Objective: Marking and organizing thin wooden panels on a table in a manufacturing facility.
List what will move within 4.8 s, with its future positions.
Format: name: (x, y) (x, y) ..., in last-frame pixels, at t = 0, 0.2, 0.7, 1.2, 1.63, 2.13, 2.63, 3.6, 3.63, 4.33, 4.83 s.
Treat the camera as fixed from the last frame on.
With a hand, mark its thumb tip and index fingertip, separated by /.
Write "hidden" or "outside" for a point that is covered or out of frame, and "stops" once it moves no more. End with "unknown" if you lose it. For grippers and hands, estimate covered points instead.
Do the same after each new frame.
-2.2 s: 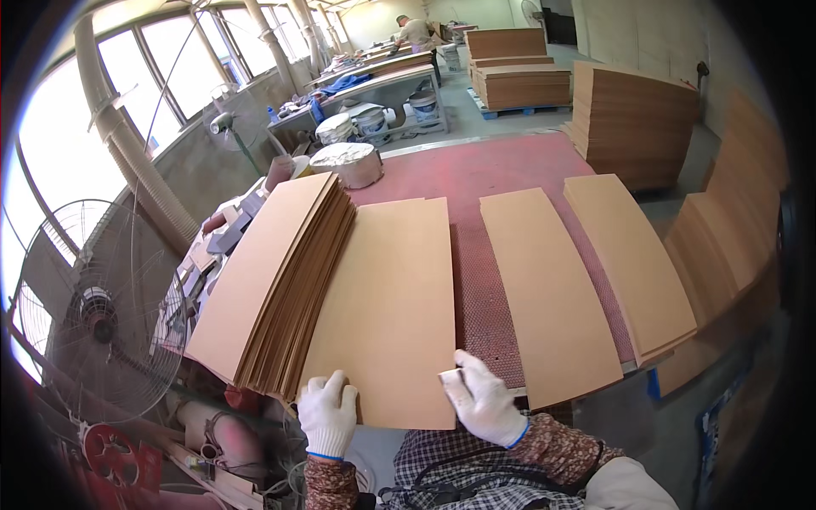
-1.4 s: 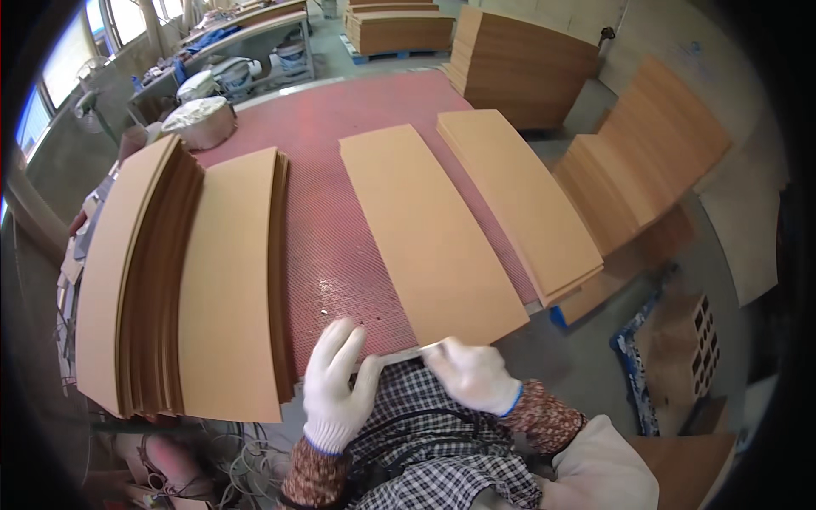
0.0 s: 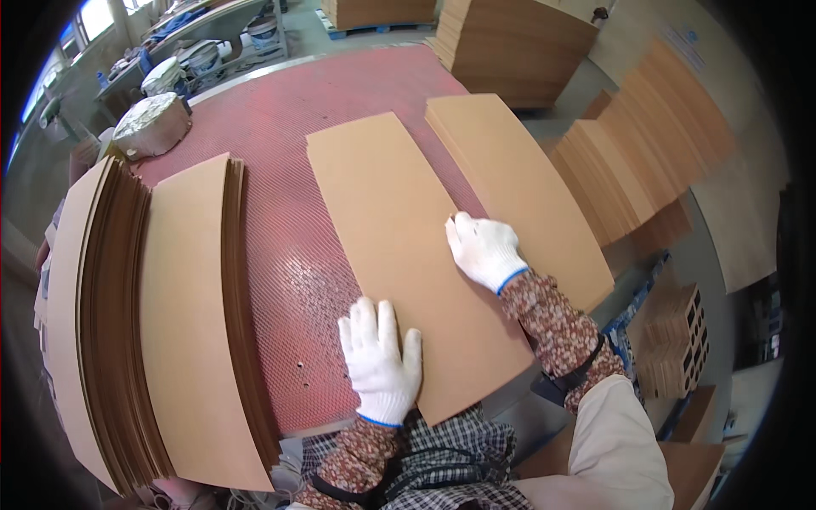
small white sanding pad: (453, 219) (414, 159) (388, 110) (389, 142) (456, 280) (454, 320) (408, 224) (340, 93) (341, 97) (434, 279) (448, 353)
left hand: (410, 337)/(384, 305) (411, 344)/(382, 311) (424, 353)/(393, 318) (348, 250)/(324, 221) (336, 258)/(312, 228) (337, 258)/(314, 231) (345, 266)/(320, 234) (360, 276)/(331, 239) (360, 279)/(331, 241) (348, 278)/(325, 251) (355, 282)/(330, 254)
right hand: (450, 226)/(461, 229) (414, 172)/(422, 172) (389, 116)/(396, 117) (386, 145)/(401, 154) (453, 288)/(470, 296) (450, 327)/(468, 338) (404, 233)/(421, 239) (337, 98)/(349, 102) (340, 102)/(352, 105) (431, 288)/(449, 295) (443, 359)/(462, 372)

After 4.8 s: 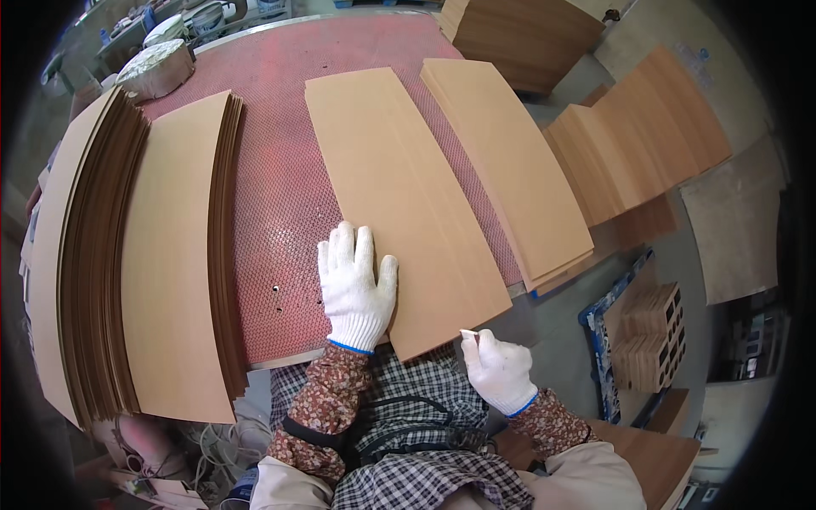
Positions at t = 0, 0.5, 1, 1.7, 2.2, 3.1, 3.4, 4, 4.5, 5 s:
small white sanding pad: (469, 334) (441, 271) (369, 93) (367, 86) (431, 238) (451, 343) (423, 272) (349, 87) (347, 85) (407, 215)
left hand: (385, 259)/(362, 229) (385, 265)/(362, 232) (395, 277)/(367, 237) (398, 278)/(371, 238) (385, 261)/(363, 232) (377, 261)/(362, 232) (381, 266)/(363, 233) (388, 279)/(368, 242) (393, 280)/(373, 242) (385, 263)/(366, 232)
right hand: (465, 340)/(481, 352) (441, 277)/(457, 288) (368, 100)/(378, 104) (366, 91)/(377, 96) (430, 245)/(445, 253) (447, 348)/(464, 360) (421, 276)/(438, 287) (348, 93)/(360, 96) (349, 91)/(361, 95) (405, 221)/(422, 229)

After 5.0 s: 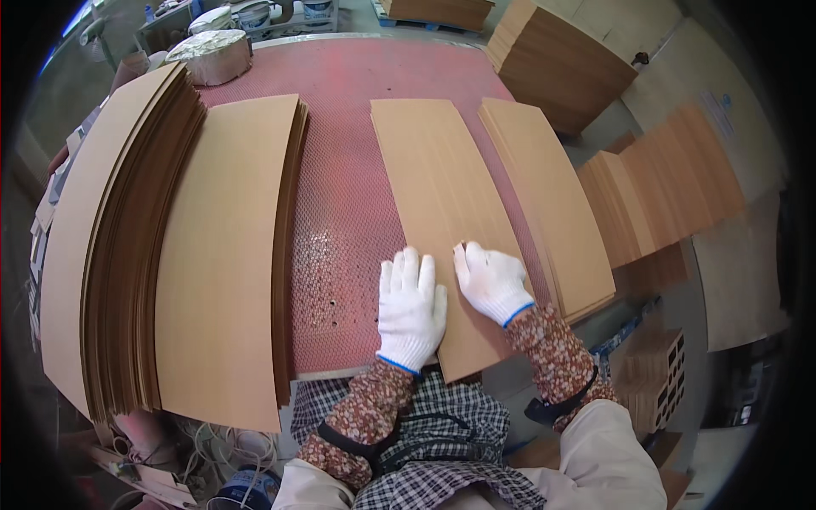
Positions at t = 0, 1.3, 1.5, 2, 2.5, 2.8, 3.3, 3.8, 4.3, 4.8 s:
small white sanding pad: (460, 246) (448, 280) (424, 191) (398, 106) (399, 108) (403, 126) (414, 176) (472, 161) (472, 147) (439, 136)
thin wooden panel: (445, 222) (445, 222) (445, 222) (445, 222) (445, 222) (445, 222) (445, 222) (422, 106) (417, 92) (395, 76)
left hand: (439, 289)/(426, 258) (433, 294)/(424, 265) (435, 299)/(424, 267) (442, 314)/(430, 280) (436, 280)/(424, 245) (395, 186)/(390, 159) (387, 133)/(386, 117) (398, 152)/(396, 151) (389, 149)/(388, 152) (352, 104)/(358, 108)
right hand: (459, 252)/(472, 261) (447, 285)/(459, 294) (422, 198)/(434, 207) (394, 111)/(404, 114) (398, 115)/(408, 118) (398, 129)/(411, 138) (409, 179)/(422, 188) (470, 159)/(478, 173) (469, 146)/(477, 162) (434, 131)/(437, 145)

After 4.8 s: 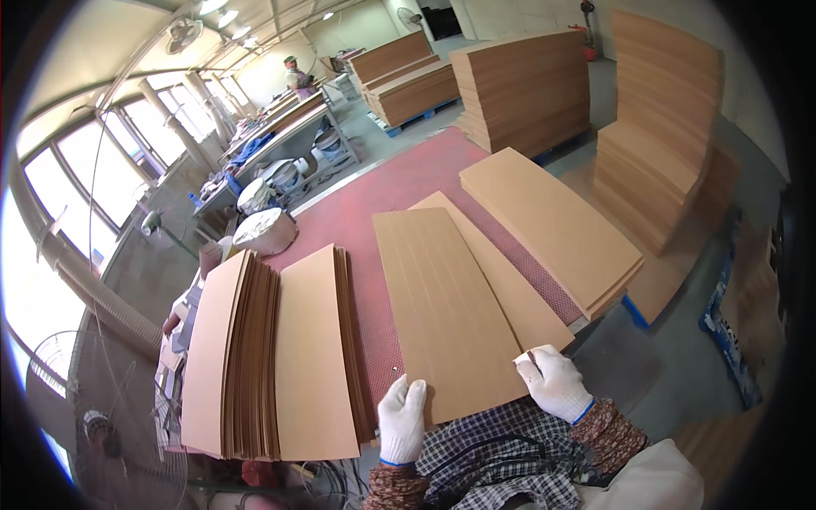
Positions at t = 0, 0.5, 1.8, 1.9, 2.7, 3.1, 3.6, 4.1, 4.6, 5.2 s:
small white sanding pad: (523, 360) (406, 395) (621, 234) (627, 235) (610, 256) (588, 309) (587, 329) (577, 350) (568, 359) (552, 367)
thin wooden panel: (441, 306) (338, 339) (289, 359) stops
small stack of wooden panels: (555, 226) (555, 226) (555, 226) (555, 226) (527, 235) (494, 269) (485, 310) (468, 316) (459, 317) (452, 319)
left hand: (419, 383)/(424, 373) (315, 423)/(320, 415) (541, 330)/(544, 328) (552, 326)/(555, 325) (536, 274)/(533, 285) (516, 339)/(498, 345) (513, 391)/(508, 402) (485, 411)/(495, 418) (454, 401)/(432, 392) (450, 390)/(430, 382)
right hand: (518, 364)/(523, 365) (403, 402)/(408, 396) (627, 230)/(621, 246) (627, 231)/(621, 247) (608, 248)/(603, 265) (587, 306)/(580, 317) (586, 327)/(585, 333) (575, 344)/(572, 347) (569, 353)/(563, 352) (553, 365)/(550, 359)

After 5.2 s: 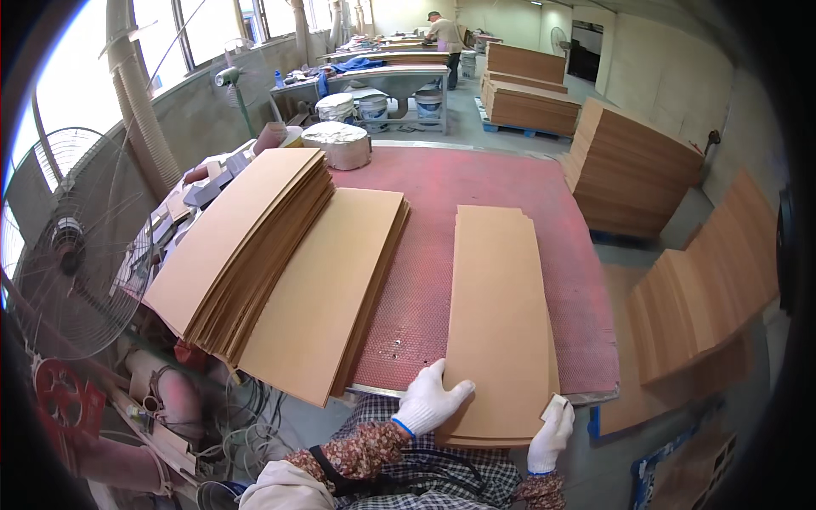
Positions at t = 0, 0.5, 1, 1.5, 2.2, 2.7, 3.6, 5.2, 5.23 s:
small white sanding pad: (555, 407) (552, 410) (565, 400) (570, 387) (576, 402) (576, 395) (576, 381) (553, 277) (549, 267)
small stack of wooden panels: (500, 319) (497, 323) (502, 321) (503, 314) (503, 312) (505, 317) (507, 312) (516, 312) (516, 312)
left hand: (470, 383)/(452, 366) (464, 346)/(457, 329) (467, 346)/(447, 319) (469, 342)/(456, 314) (467, 358)/(449, 329) (470, 349)/(451, 322) (478, 330)/(462, 305) (485, 342)/(470, 308) (485, 344)/(470, 310)
right hand: (558, 406)/(556, 399) (556, 409)/(561, 396) (569, 398)/(564, 389) (575, 385)/(565, 390) (583, 397)/(569, 400) (583, 393)/(570, 393) (581, 378)/(570, 383) (549, 283)/(556, 288) (547, 273)/(554, 278)

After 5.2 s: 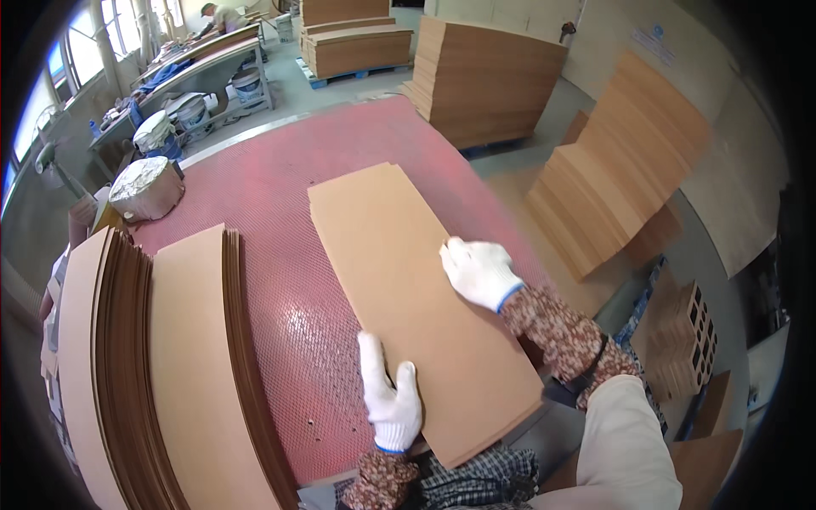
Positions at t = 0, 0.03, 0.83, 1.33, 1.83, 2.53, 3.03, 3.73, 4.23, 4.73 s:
small white sanding pad: (446, 246) (437, 235) (398, 173) (503, 331) (525, 408) (435, 251) (374, 157) (455, 273) (523, 409) (503, 407)
left hand: (402, 367)/(363, 334) (403, 369)/(364, 337) (409, 378)/(372, 344) (401, 356)/(363, 324) (397, 354)/(361, 323) (407, 370)/(372, 334) (418, 379)/(381, 346) (404, 355)/(368, 324) stops
right hand: (445, 257)/(455, 256) (438, 244)/(447, 244) (400, 182)/(408, 183) (506, 340)/(512, 336) (524, 414)/(534, 416) (436, 259)/(448, 260) (376, 162)/(380, 163) (452, 281)/(464, 282) (517, 415)/(529, 420) (498, 410)/(514, 417)

